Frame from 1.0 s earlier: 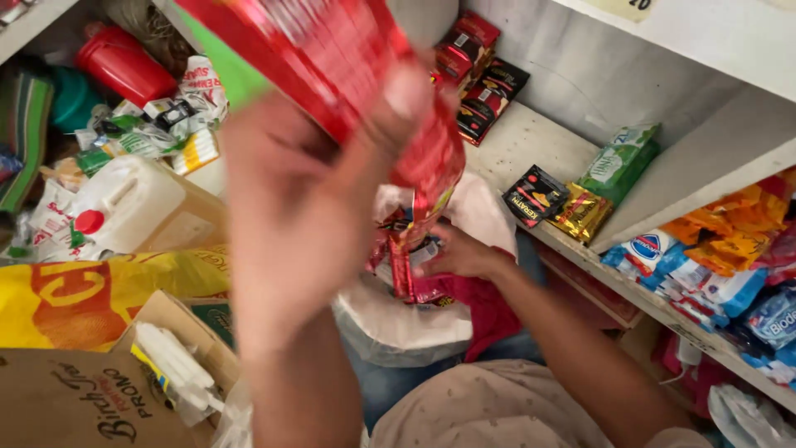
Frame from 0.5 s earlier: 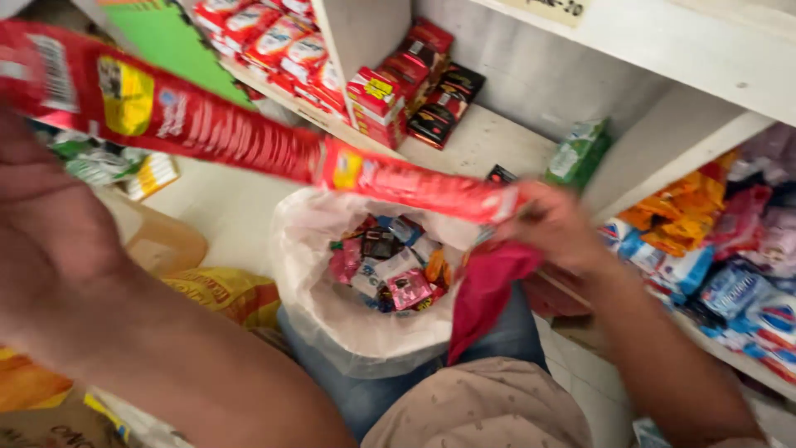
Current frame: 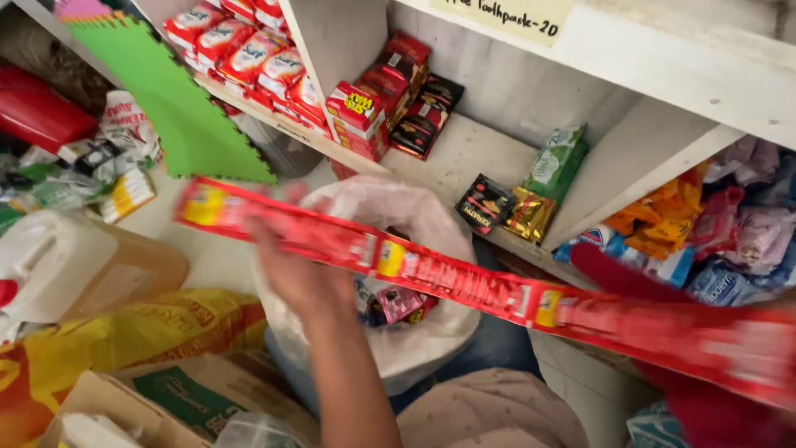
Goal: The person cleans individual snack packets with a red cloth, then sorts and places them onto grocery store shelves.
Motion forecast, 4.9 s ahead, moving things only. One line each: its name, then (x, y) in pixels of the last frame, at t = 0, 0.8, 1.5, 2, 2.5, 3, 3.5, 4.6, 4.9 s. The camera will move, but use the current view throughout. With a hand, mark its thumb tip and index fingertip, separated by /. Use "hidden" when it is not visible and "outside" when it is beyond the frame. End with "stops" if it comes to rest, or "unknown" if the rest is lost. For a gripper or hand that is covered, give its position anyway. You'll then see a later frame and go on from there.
red sachet strip: (479, 289) (412, 328) (342, 321) (439, 334) (436, 329) (392, 327) (404, 334) (381, 336) (372, 337)
red cloth: (678, 361) (504, 332) (400, 299) (385, 301) (388, 299) (428, 295) (439, 295) (450, 300) (444, 299)
left hand: (246, 222)/(263, 186) (309, 308)/(327, 277) (277, 336)/(330, 278) (327, 322)/(347, 277) (303, 313)/(334, 269) (299, 320)/(317, 271) (286, 325)/(297, 275) (212, 337)/(222, 285) (173, 342)/(189, 282)
right hand: (714, 367)/(697, 336) (521, 341)/(514, 323) (391, 350)/(369, 334) (356, 353)/(341, 334) (368, 349)/(352, 332) (388, 349)/(384, 338) (432, 349)/(422, 331) (477, 336)/(468, 321) (468, 342)/(457, 321)

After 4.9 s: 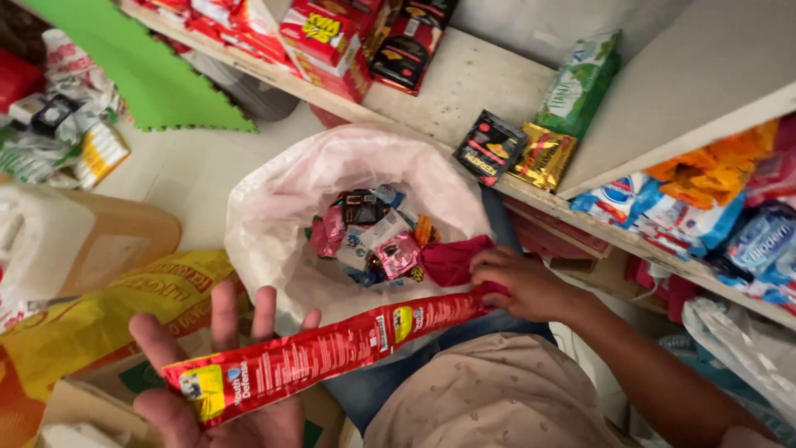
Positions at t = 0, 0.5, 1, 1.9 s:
red sachet strip: (379, 330) (365, 295) (384, 273) (382, 294)
red cloth: (458, 261) (463, 269) (469, 271) (433, 275)
left hand: (134, 401)/(141, 320) (154, 379)/(189, 301) (209, 347)/(246, 284) (417, 358)/(426, 270)
right hand: (488, 305)/(474, 284) (507, 313)/(504, 301) (512, 317)/(507, 304) (425, 288)/(423, 254)

